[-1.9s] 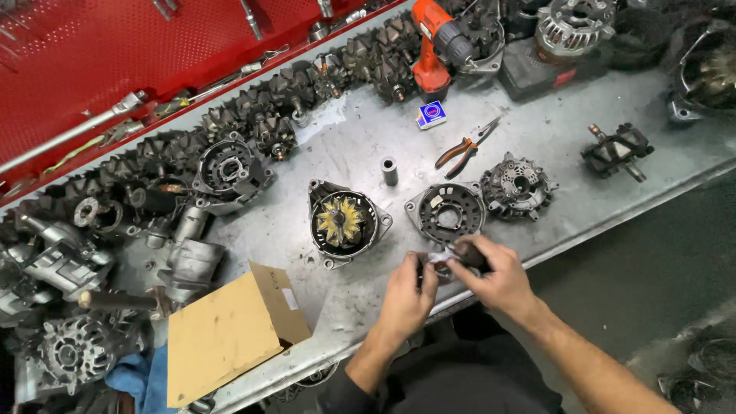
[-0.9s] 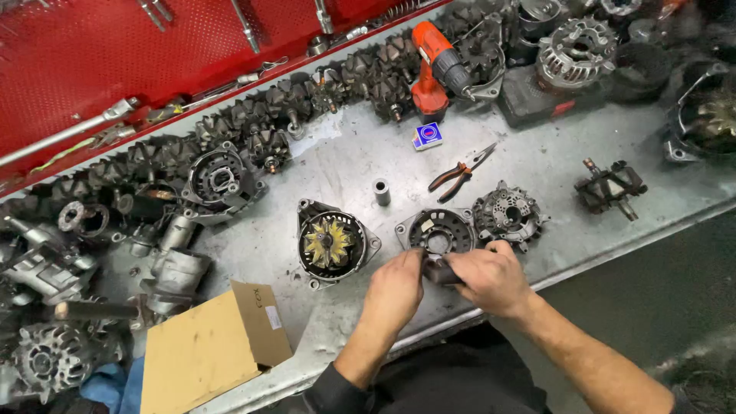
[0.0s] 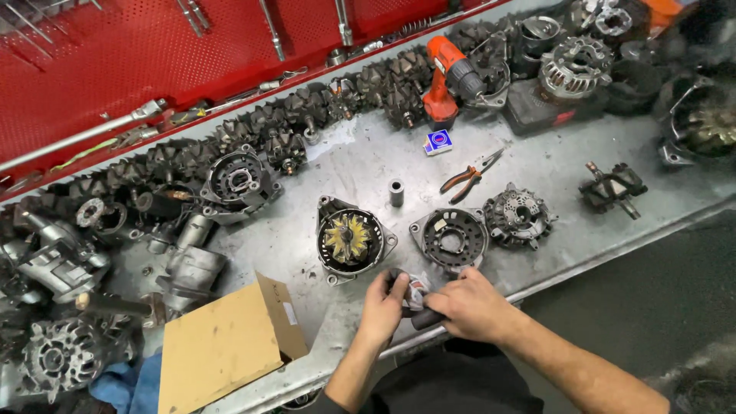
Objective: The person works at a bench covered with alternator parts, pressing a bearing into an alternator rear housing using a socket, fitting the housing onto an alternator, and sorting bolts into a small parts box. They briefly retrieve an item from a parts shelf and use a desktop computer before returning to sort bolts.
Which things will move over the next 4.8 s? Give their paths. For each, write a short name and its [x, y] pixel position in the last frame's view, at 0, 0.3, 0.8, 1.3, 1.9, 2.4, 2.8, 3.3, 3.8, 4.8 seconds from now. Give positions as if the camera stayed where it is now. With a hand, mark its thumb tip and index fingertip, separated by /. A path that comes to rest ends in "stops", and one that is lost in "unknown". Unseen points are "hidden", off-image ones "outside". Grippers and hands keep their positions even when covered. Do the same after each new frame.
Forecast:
black-handled screwdriver: [427, 317] [436, 317] [469, 303] [476, 322] [472, 303] [488, 294] [490, 260] [516, 252] [563, 215] [556, 239]
red-sealed ball bearing: [415, 292] [420, 286] [418, 276] [443, 303] [444, 289] [439, 280] [458, 269] [487, 232] [535, 216] [526, 243]
clear plastic wrapper: [416, 285] [426, 278] [429, 271] [448, 289] [443, 283] [436, 273] [447, 273] [486, 260] [362, 161] [362, 161]
short dark metal socket: [394, 282] [395, 283] [390, 288] [418, 310] [409, 302] [401, 296] [428, 294] hidden hidden hidden
left hand: [406, 276]/[409, 279] [417, 283]/[409, 270] [410, 288]/[409, 265] [440, 332]/[432, 304] [435, 308]/[430, 279] [426, 284]/[417, 270] [456, 285]/[443, 267] [487, 253]/[483, 246] [486, 199]/[446, 174] [459, 237]/[455, 238]
right hand: [446, 319]/[436, 310] [454, 316]/[436, 297] [473, 309]/[455, 283] [458, 328]/[460, 310] [453, 306]/[463, 289] [456, 298]/[459, 282] [467, 267]/[463, 263] [512, 229]/[499, 238] [541, 227]/[540, 220] [530, 254]/[536, 241]

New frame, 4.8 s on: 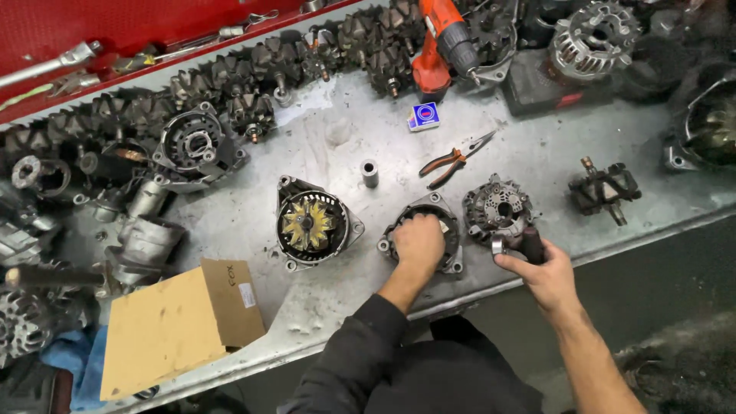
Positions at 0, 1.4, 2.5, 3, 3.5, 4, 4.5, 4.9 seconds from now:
black-handled screwdriver: [530, 245] [431, 241] [429, 234] [426, 231] [423, 230] [428, 231] stops
red-sealed ball bearing: [499, 246] [419, 242] stops
short dark metal socket: hidden [373, 290] [378, 310] [377, 314] [377, 322] [378, 323] [378, 321] [380, 317]
left hand: [432, 228]/[428, 229] [386, 290]/[380, 283] [392, 311]/[387, 303] [390, 319]/[385, 310] [392, 325]/[386, 314] [390, 329]/[385, 317] [392, 328]/[385, 314] [393, 325]/[386, 311]
right hand: [501, 259]/[510, 244] [423, 252]/[430, 223] [420, 251]/[437, 225] [421, 250]/[426, 221] [419, 249]/[432, 224] [421, 248]/[435, 224] [420, 250]/[430, 223] [424, 252]/[428, 223]

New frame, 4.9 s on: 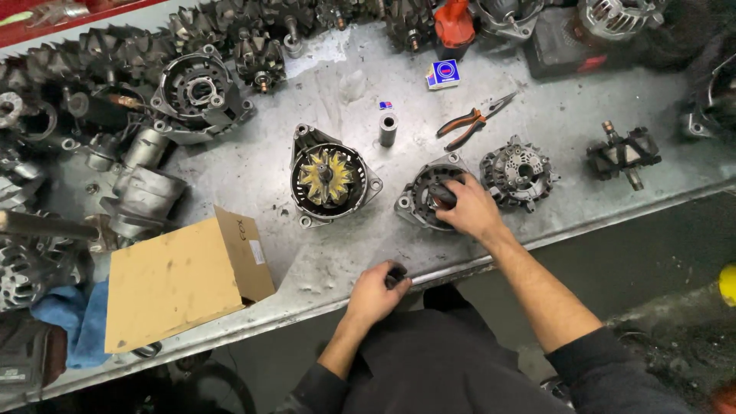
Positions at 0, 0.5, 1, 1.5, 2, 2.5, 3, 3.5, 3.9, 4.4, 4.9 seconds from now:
black-handled screwdriver: [443, 195] [442, 198] [427, 116] [411, 100] stops
red-sealed ball bearing: [436, 202] [435, 202] [444, 194] [444, 194] [439, 196] [434, 230] [410, 311] [411, 317] [417, 317] [410, 326] [406, 332]
gray alternator rear housing: [436, 198] [436, 198] [436, 198] [436, 198] [439, 197] [429, 233] [403, 307] [408, 308] [413, 306] [407, 314] [404, 322]
short dark metal socket: [396, 275] [397, 271] [387, 263] [384, 266] [402, 222] [377, 225] hidden hidden hidden hidden hidden
left hand: [410, 282]/[401, 270] [411, 277]/[403, 265] [402, 267]/[395, 258] [399, 266]/[391, 260] [434, 216]/[400, 218] [401, 232]/[378, 220] [386, 291]/[383, 265] [389, 256]/[424, 258] [393, 261]/[429, 266] [382, 264]/[419, 263] [376, 274]/[420, 265]
right hand: [440, 212]/[444, 184] [440, 214]/[443, 183] [440, 137]/[437, 104] [417, 153]/[409, 114] [442, 209]/[445, 187] [432, 249]/[438, 224] [412, 333]/[407, 294] [414, 339]/[405, 301] [420, 338]/[409, 300] [420, 349]/[398, 311] [408, 358]/[396, 305]

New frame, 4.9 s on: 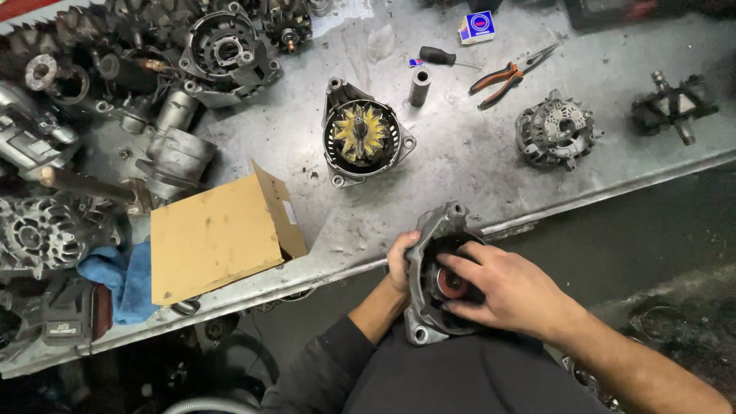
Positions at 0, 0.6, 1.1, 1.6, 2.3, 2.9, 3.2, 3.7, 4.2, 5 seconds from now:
red-sealed ball bearing: [452, 283] [448, 280] [452, 276] [452, 270] [429, 282] [446, 266] [451, 277] [439, 280] [446, 273] [492, 143]
gray alternator rear housing: [446, 276] [444, 274] [448, 270] [447, 266] [428, 282] [443, 267] [449, 276] [441, 278] [447, 272] [485, 149]
long steel socket: [420, 87] [420, 87] [420, 87] [420, 87] [418, 79] [471, 277] [491, 269] [544, 275] [506, 252] [560, 113]
left hand: [413, 233]/[457, 224] [414, 231]/[462, 227] [414, 228]/[459, 223] [414, 225]/[463, 219] [377, 244]/[425, 228] [410, 218]/[457, 214] [408, 225]/[467, 224] [401, 229]/[462, 228] [403, 225]/[451, 220] [455, 144]/[499, 95]
right hand: [452, 310]/[439, 259] [452, 302]/[437, 260] [458, 298]/[438, 263] [459, 294]/[440, 259] [405, 92]/[417, 60] [473, 283]/[480, 256] [490, 274]/[500, 252] [533, 277]/[544, 256] [507, 251]/[522, 230] [545, 102]/[563, 88]

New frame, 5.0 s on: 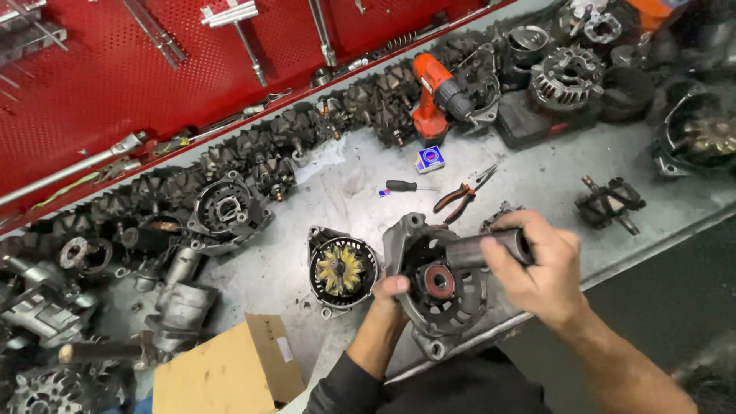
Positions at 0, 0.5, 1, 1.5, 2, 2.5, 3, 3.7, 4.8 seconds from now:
red-sealed ball bearing: [439, 281] [427, 250] [425, 262] [426, 270] [431, 269] [422, 251] [427, 259] hidden [418, 248]
gray alternator rear housing: [437, 283] [423, 250] [422, 264] [424, 273] [427, 271] [416, 254] [424, 261] [424, 253] [417, 249]
long steel socket: [489, 250] [449, 256] [463, 260] [473, 239] [459, 245] [450, 256] [482, 237] [448, 240] [509, 220]
left hand: [409, 285]/[444, 231] [402, 249]/[426, 203] [381, 257]/[418, 205] [387, 275]/[418, 218] [400, 264]/[425, 216] [386, 249]/[416, 201] [393, 259]/[424, 204] [405, 248]/[422, 193] [390, 252]/[415, 195]
right hand: [471, 247]/[484, 233] [448, 253]/[458, 238] [460, 252]/[475, 236] [468, 232]/[481, 221] [450, 235]/[464, 225] [443, 252]/[454, 243] [483, 220]/[493, 216] [451, 224]/[464, 215] [504, 206]/[515, 202]

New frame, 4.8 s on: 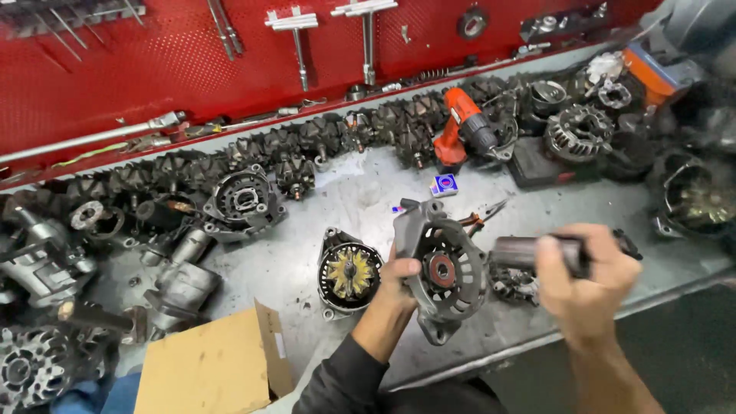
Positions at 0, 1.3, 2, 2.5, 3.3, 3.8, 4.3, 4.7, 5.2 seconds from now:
red-sealed ball bearing: [442, 270] [455, 298] [450, 282] stops
gray alternator rear housing: [442, 270] [455, 297] [455, 276] stops
long steel socket: [538, 254] [535, 300] [490, 278] [480, 268] [457, 261] [468, 241] [468, 268] [477, 271] [465, 272]
left hand: [416, 269]/[442, 220] [443, 282]/[438, 255] [475, 313]/[427, 255] [472, 313]/[425, 256] [470, 314]/[417, 256] stops
right hand: [533, 241]/[542, 239] [538, 285]/[546, 283] [477, 282]/[496, 275] [459, 268]/[481, 265] [437, 265]/[458, 257] [449, 247]/[470, 239] [462, 260]/[481, 257] [459, 269]/[480, 265] [448, 274]/[470, 270]

